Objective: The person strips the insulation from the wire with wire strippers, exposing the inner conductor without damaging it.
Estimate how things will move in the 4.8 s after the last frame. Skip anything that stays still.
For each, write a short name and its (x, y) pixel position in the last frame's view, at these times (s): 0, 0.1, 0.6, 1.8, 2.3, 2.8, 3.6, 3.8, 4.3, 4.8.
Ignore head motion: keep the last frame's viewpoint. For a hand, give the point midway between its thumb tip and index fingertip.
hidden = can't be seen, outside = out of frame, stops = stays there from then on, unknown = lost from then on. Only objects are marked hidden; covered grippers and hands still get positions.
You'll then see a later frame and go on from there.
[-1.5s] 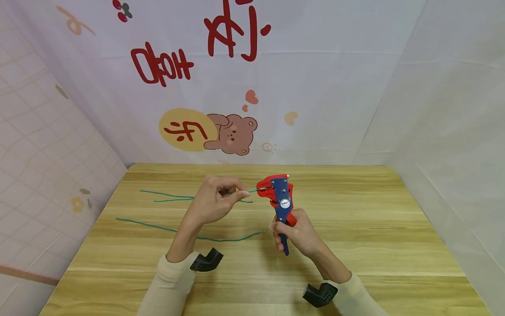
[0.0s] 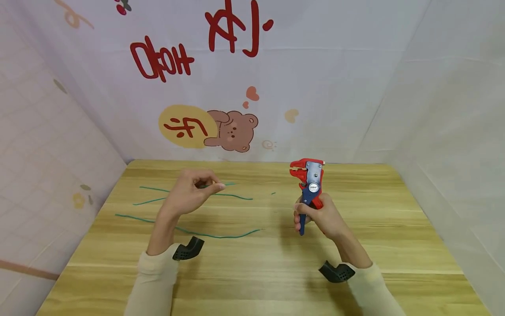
shorter green wire: (175, 196) (179, 196) (192, 200) (198, 215) stops
longer green wire: (167, 191) (167, 191) (167, 191) (167, 191) (167, 191) (167, 191) (167, 191) (197, 199) stops
left hand: (222, 189) (225, 190) (233, 196) (239, 215) (239, 217) (241, 206) (243, 199) (243, 200) (241, 198) (240, 195)

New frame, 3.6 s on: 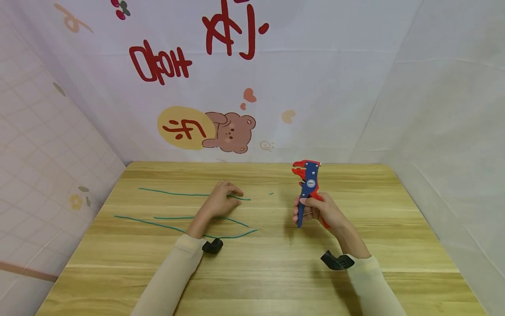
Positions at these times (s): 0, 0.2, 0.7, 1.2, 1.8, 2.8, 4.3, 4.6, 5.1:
red and blue wire stripper: (309, 187) (308, 187) (307, 188) (304, 191) (301, 192) (297, 195) (295, 196) (292, 198) (290, 202)
longer green wire: (194, 195) (194, 196) (194, 194) (193, 194) (195, 203) (195, 205) (196, 196) stops
left hand: (242, 199) (241, 201) (240, 198) (238, 196) (244, 196) (253, 193) (256, 183) (258, 185) (259, 188)
right hand: (299, 204) (298, 204) (297, 205) (295, 210) (293, 212) (290, 215) (287, 219) (284, 221) (283, 225)

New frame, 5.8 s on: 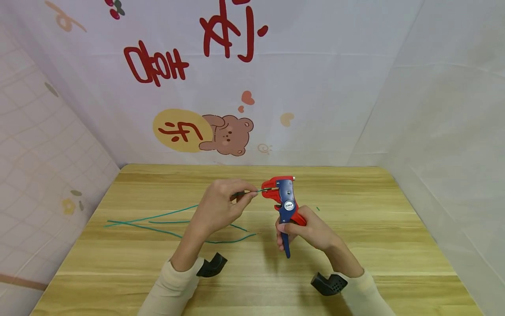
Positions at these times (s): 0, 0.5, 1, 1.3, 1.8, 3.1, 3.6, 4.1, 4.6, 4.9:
longer green wire: (193, 206) (192, 207) (190, 207) (190, 206) (192, 214) (194, 214) (195, 213) (197, 215) (197, 220) (195, 214)
right hand: (279, 233) (277, 233) (272, 236) (269, 236) (267, 236) (267, 234) (269, 233) (271, 232) (272, 230) (268, 232)

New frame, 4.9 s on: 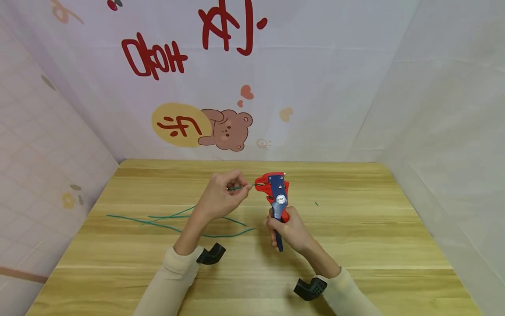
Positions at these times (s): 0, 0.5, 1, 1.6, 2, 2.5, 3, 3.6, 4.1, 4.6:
longer green wire: (194, 207) (189, 204) (188, 203) (188, 204) (186, 204) (186, 204) (185, 202) (182, 201) stops
left hand: (249, 191) (243, 193) (241, 194) (240, 195) (239, 196) (240, 196) (238, 197) stops

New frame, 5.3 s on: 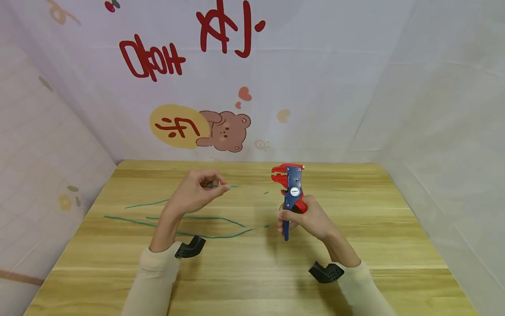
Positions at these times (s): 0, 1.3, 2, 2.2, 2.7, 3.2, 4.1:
red and blue wire stripper: (293, 195) (306, 209) (304, 213) (296, 218) (303, 210) stops
longer green wire: (174, 199) (184, 194) (191, 196) (193, 197) (194, 198) stops
left hand: (226, 190) (226, 191) (233, 196) (234, 199) stops
right hand: (279, 217) (294, 228) (300, 232) (297, 234) (302, 226) (301, 227) (309, 221)

